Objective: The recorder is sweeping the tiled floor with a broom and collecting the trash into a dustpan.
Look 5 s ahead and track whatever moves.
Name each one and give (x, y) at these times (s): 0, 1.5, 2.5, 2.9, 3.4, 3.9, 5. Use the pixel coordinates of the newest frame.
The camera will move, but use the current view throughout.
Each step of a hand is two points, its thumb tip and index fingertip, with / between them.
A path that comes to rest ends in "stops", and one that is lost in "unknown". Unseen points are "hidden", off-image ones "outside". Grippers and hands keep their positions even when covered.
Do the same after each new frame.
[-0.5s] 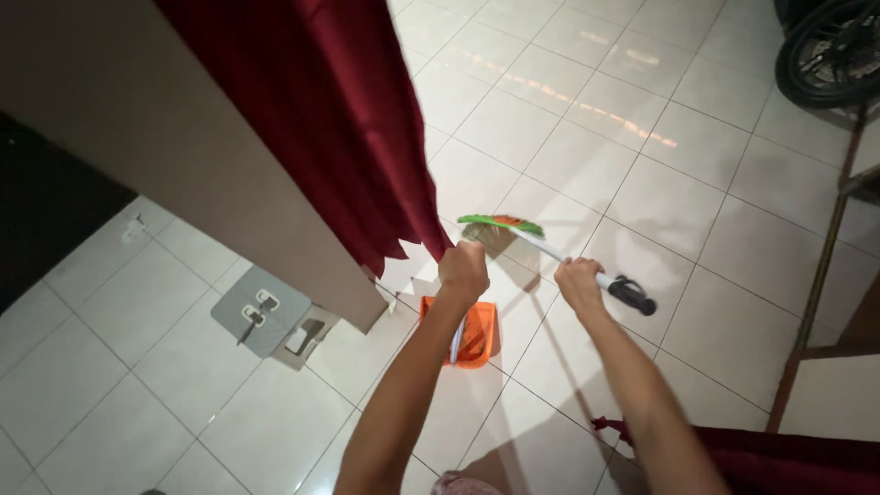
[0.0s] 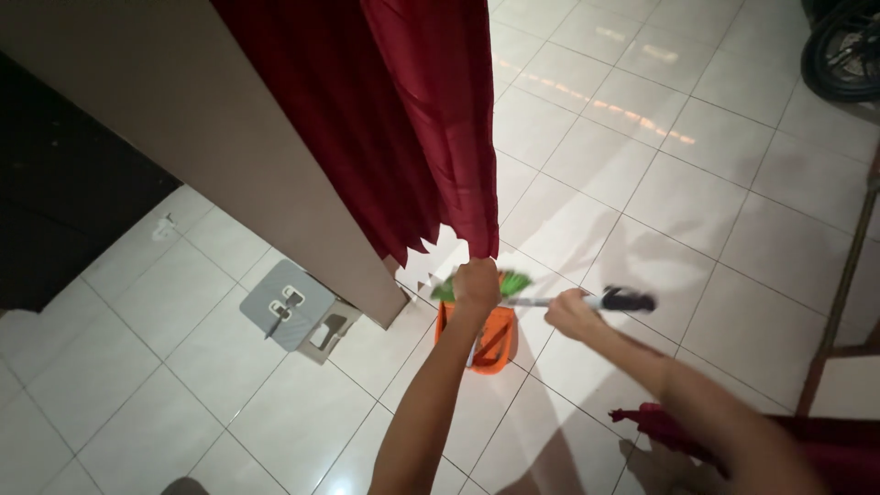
green broom with white handle: (529, 302) (487, 314) (641, 314) (597, 376) (608, 340) (654, 400) (681, 435)
orange long-handled dustpan: (480, 337) (430, 351) (530, 388) (531, 385) (517, 374) (533, 389) (545, 447)
left hand: (489, 287)/(484, 276) (456, 309)/(453, 302) (563, 360)/(571, 362) (562, 348)/(568, 351) (576, 354)/(575, 356) (574, 376)/(577, 378) (609, 420)/(606, 426)
right hand: (565, 311)/(567, 310) (513, 343)/(516, 341) (657, 352)/(665, 338) (635, 407)/(638, 407) (617, 393)/(620, 394) (696, 474)/(696, 468) outside

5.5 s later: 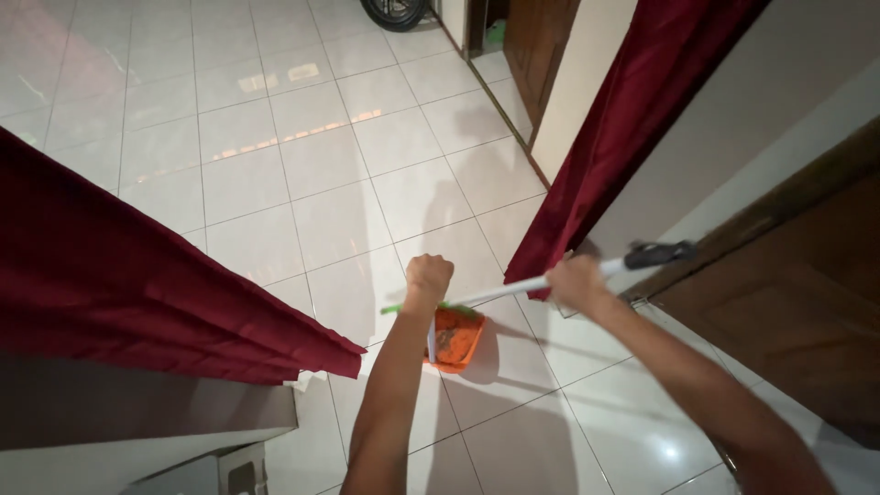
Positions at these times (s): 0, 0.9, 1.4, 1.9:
green broom with white handle: (506, 290) (547, 277) (521, 320) (530, 348)
orange long-handled dustpan: (451, 338) (463, 359) (466, 363) (461, 368)
left hand: (435, 280)/(439, 282) (473, 324)/(476, 329) (490, 312)/(494, 318) (488, 319)/(490, 320)
right hand: (560, 285)/(561, 286) (550, 302)/(552, 296) (559, 319)/(556, 324) (545, 385)/(547, 387)

